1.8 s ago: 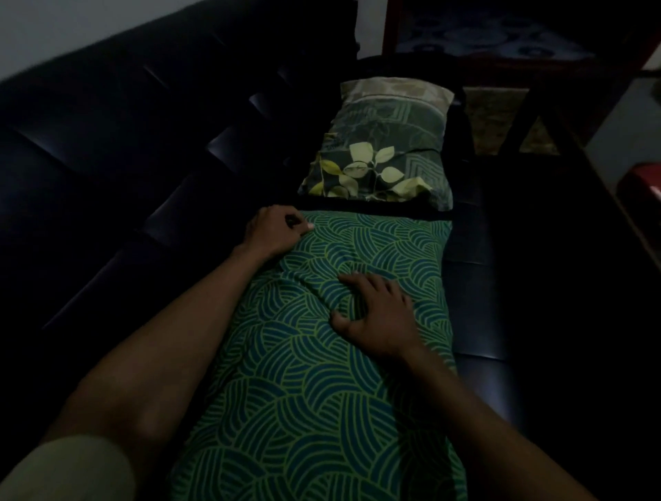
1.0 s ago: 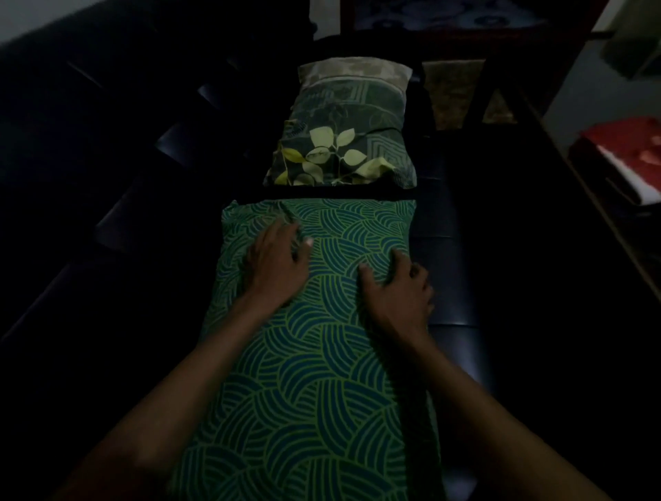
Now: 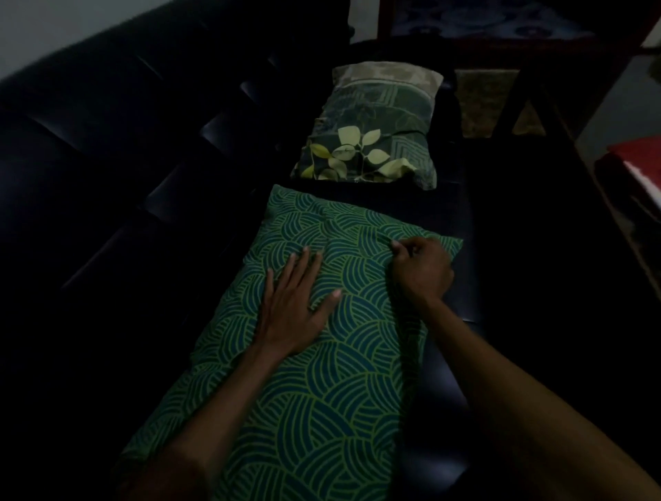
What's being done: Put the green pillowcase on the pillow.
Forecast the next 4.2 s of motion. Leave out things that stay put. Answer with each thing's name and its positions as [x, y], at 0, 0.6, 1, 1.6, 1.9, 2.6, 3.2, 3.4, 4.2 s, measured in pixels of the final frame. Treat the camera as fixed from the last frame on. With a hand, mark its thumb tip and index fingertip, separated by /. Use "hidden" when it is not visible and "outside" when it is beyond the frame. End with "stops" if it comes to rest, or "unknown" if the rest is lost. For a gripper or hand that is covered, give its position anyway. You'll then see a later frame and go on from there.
green wave-patterned pillow: [315, 331] [315, 323] [315, 322] [306, 357] stops
left hand: [337, 290]/[315, 249] [357, 255]/[334, 227] [349, 261]/[330, 232] [332, 370]/[310, 314] [320, 407]/[296, 354] [247, 423]/[222, 379] [213, 460]/[193, 413] [236, 401]/[211, 357] [277, 357]/[258, 320]
right hand: [394, 240]/[397, 247] [414, 222]/[415, 230] [438, 221]/[437, 227] [362, 336]/[369, 298] [332, 359]/[352, 311] [279, 410]/[297, 339] [289, 376]/[310, 318] [300, 382]/[316, 325] [341, 401]/[373, 337]

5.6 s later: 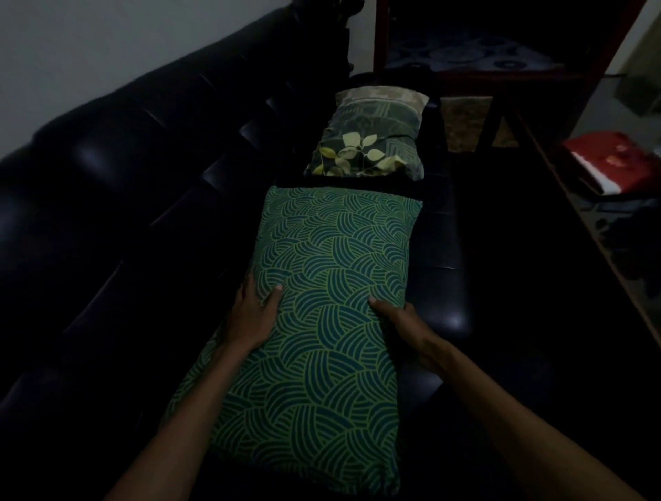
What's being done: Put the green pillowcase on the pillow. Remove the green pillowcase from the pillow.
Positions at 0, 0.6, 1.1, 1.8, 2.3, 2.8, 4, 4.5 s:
green wave-patterned pillow: [322, 305] [304, 317] [308, 352] [306, 380] [213, 404] stops
green leaf-print pillowcase: [372, 132] [372, 132] [372, 132] [372, 132] [372, 132] [372, 132] [378, 104] [377, 117]
left hand: [281, 284]/[252, 273] [293, 282]/[265, 271] [300, 356]/[255, 352] [317, 435]/outside [344, 320]/[299, 364] [372, 98]/[331, 117] [398, 101]/[369, 111] [403, 112]/[373, 119]
right hand: [366, 302]/[372, 301] [361, 275]/[398, 266] [367, 348]/[386, 328] [370, 311]/[358, 255] [408, 227]/[386, 195] [461, 89]/[453, 83] [412, 107]/[415, 112] [394, 111]/[400, 127]

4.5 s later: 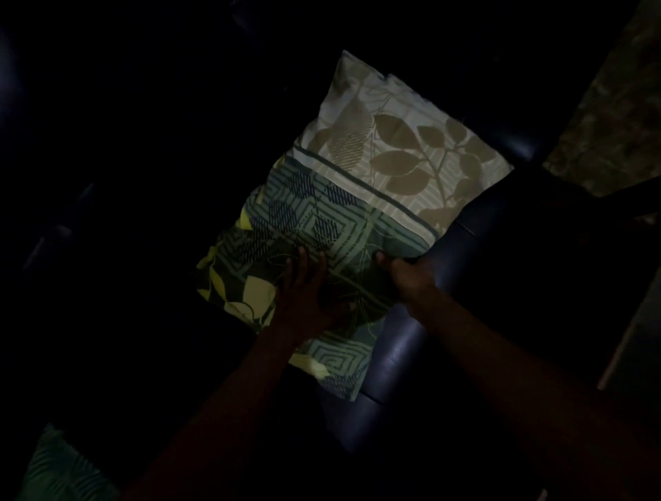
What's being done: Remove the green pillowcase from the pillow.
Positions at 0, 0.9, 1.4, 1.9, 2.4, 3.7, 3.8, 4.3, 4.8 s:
green leaf-print pillowcase: [346, 222] [407, 432] [457, 430] [448, 303] [392, 291] [348, 287] [347, 287] [333, 305] [348, 310]
tan pillow: hidden hidden hidden hidden hidden [363, 301] [364, 301] [342, 281] [372, 317]
left hand: [355, 303]/[319, 250] [354, 353]/[349, 341] [396, 341]/[400, 323] [421, 216]/[409, 214] [371, 219]/[345, 194] [276, 281]/[280, 255] [275, 283]/[279, 259] [282, 316]/[284, 289] [268, 302]/[274, 301]
right hand: [367, 251]/[385, 251] outside/[393, 404] [432, 491]/[495, 393] [381, 280]/[426, 240] [340, 289]/[367, 251] [285, 289]/[295, 269] [285, 286]/[304, 277] [319, 277]/[334, 261] [298, 294]/[303, 288]

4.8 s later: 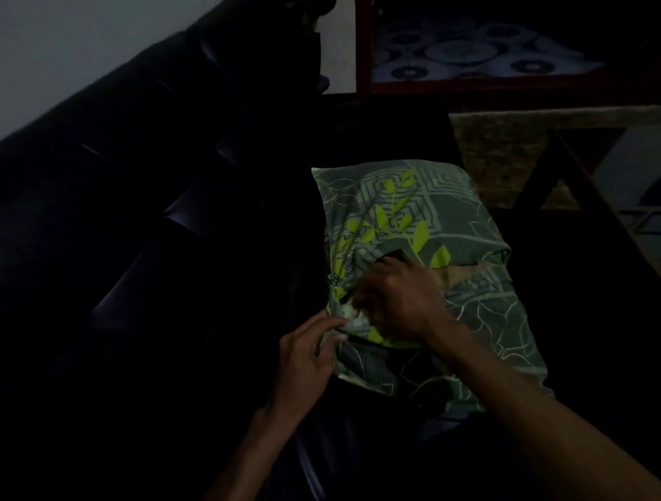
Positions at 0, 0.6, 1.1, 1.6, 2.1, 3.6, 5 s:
green leaf-print pillowcase: [423, 258] [425, 263] [435, 279] [445, 241] [430, 254] [418, 301] [402, 244]
tan pillow: [444, 279] [378, 283] [421, 264] [417, 279] [423, 298] [420, 273] [379, 307]
left hand: [336, 334]/[343, 324] [376, 306]/[367, 257] [378, 263]/[385, 244] [374, 215]/[378, 211] [413, 357]/[416, 313] [420, 261]/[428, 254] [398, 346]/[412, 343]
right hand: [364, 302]/[362, 303] [384, 248]/[385, 254] [410, 321]/[428, 307] [425, 390]/[422, 388] [420, 362]/[444, 336] [487, 370]/[493, 376] [479, 337]/[480, 333]

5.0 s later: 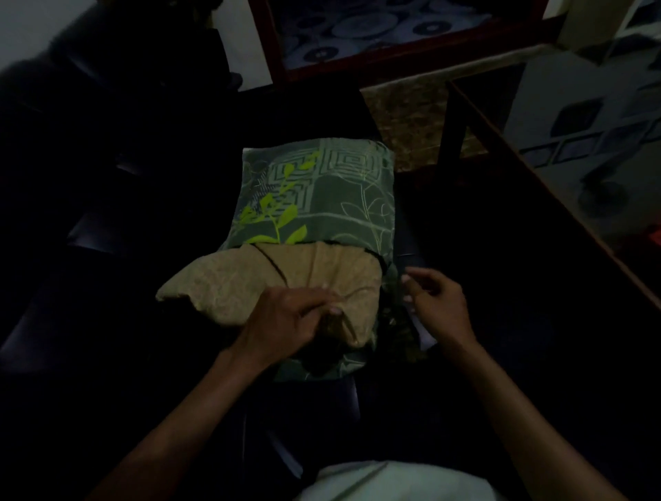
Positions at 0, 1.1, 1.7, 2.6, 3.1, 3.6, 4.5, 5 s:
green leaf-print pillowcase: [315, 212] [356, 235] [357, 230] [355, 234] [343, 224] [343, 230] [349, 225] [360, 224]
tan pillow: [299, 274] [253, 294] [243, 278] [236, 267] [218, 231] [223, 240] [223, 239] [230, 256]
left hand: [326, 305]/[337, 299] [276, 308]/[286, 261] [262, 298]/[280, 285] [285, 292]/[298, 275] [244, 232]/[253, 227] [274, 274]/[274, 249] [265, 246]/[272, 238] [292, 260]/[298, 257]
right hand: [403, 279]/[402, 274] [319, 312]/[341, 311] [368, 271]/[362, 261] [423, 241]/[424, 246] [426, 229]/[425, 237] [432, 280]/[439, 257] [464, 259]/[468, 246] [459, 248]/[456, 244]

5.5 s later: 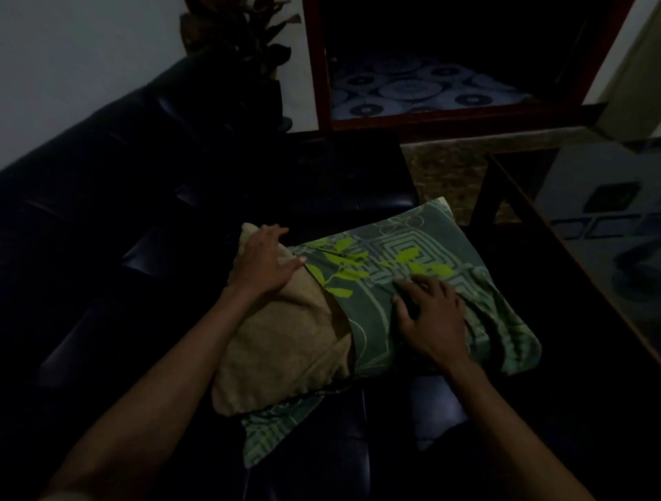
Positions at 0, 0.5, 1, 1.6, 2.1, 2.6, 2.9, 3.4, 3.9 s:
green leaf-print pillowcase: [413, 289] [418, 297] [460, 296] [456, 305] [458, 314] [457, 307] [458, 314] [476, 306] [461, 304]
tan pillow: [287, 331] [293, 324] [307, 301] [315, 293] [314, 297] [312, 292] [308, 294] [332, 285] [325, 273]
left hand: [305, 257]/[286, 230] [287, 233]/[275, 241] [338, 241]/[327, 224] [304, 238]/[270, 202] [352, 238]/[357, 233] [340, 247]/[343, 244] [363, 260]/[362, 239] [312, 218]/[331, 211] [404, 233]/[406, 199]
right hand: [397, 302]/[400, 283] [404, 309]/[409, 314] [376, 201]/[383, 211] [445, 222]/[446, 238] [458, 252]/[441, 233] [514, 224]/[506, 208] [448, 245]/[448, 244] [525, 233]/[516, 236] [457, 217]/[452, 217]

